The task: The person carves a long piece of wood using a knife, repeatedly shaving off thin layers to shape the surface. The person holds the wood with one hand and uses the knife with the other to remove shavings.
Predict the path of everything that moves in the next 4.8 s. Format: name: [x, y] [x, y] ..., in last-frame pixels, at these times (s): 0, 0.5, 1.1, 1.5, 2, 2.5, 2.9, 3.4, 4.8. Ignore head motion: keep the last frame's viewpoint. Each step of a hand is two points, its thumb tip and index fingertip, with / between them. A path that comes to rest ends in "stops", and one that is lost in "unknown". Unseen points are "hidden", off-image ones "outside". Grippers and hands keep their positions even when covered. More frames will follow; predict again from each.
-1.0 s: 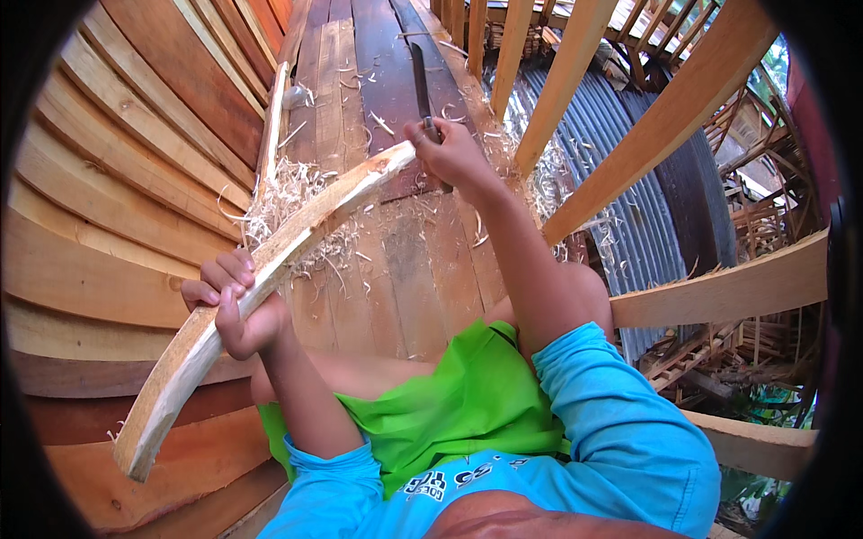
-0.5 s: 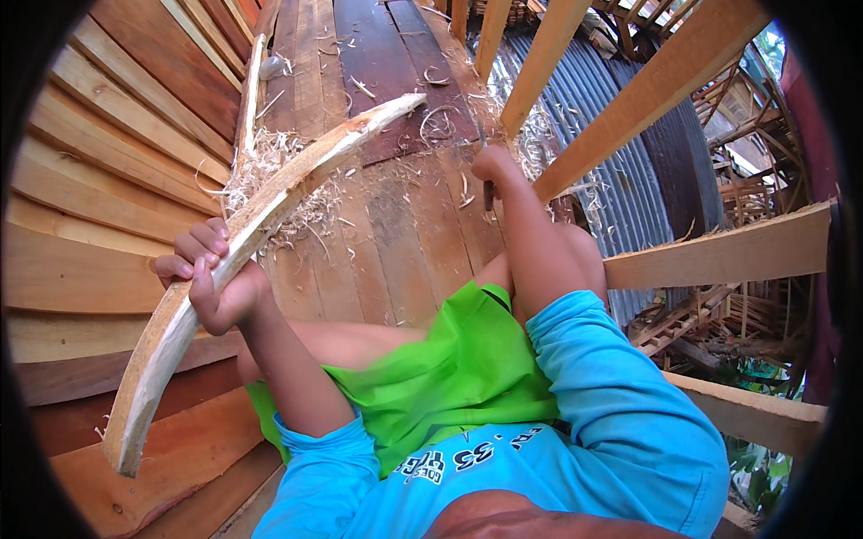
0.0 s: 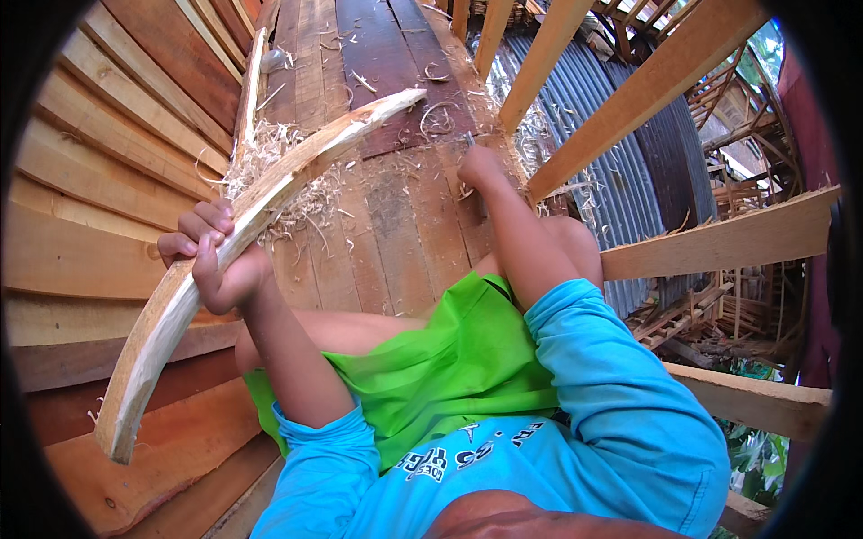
right hand: [462, 172]/[470, 164] [456, 174]/[456, 174] [451, 170]/[453, 164] [409, 163]/[415, 146] [401, 186]/[401, 188] [431, 135]/[444, 134] [419, 138]/[433, 113] [435, 131]/[437, 113] [437, 143]/[445, 138]

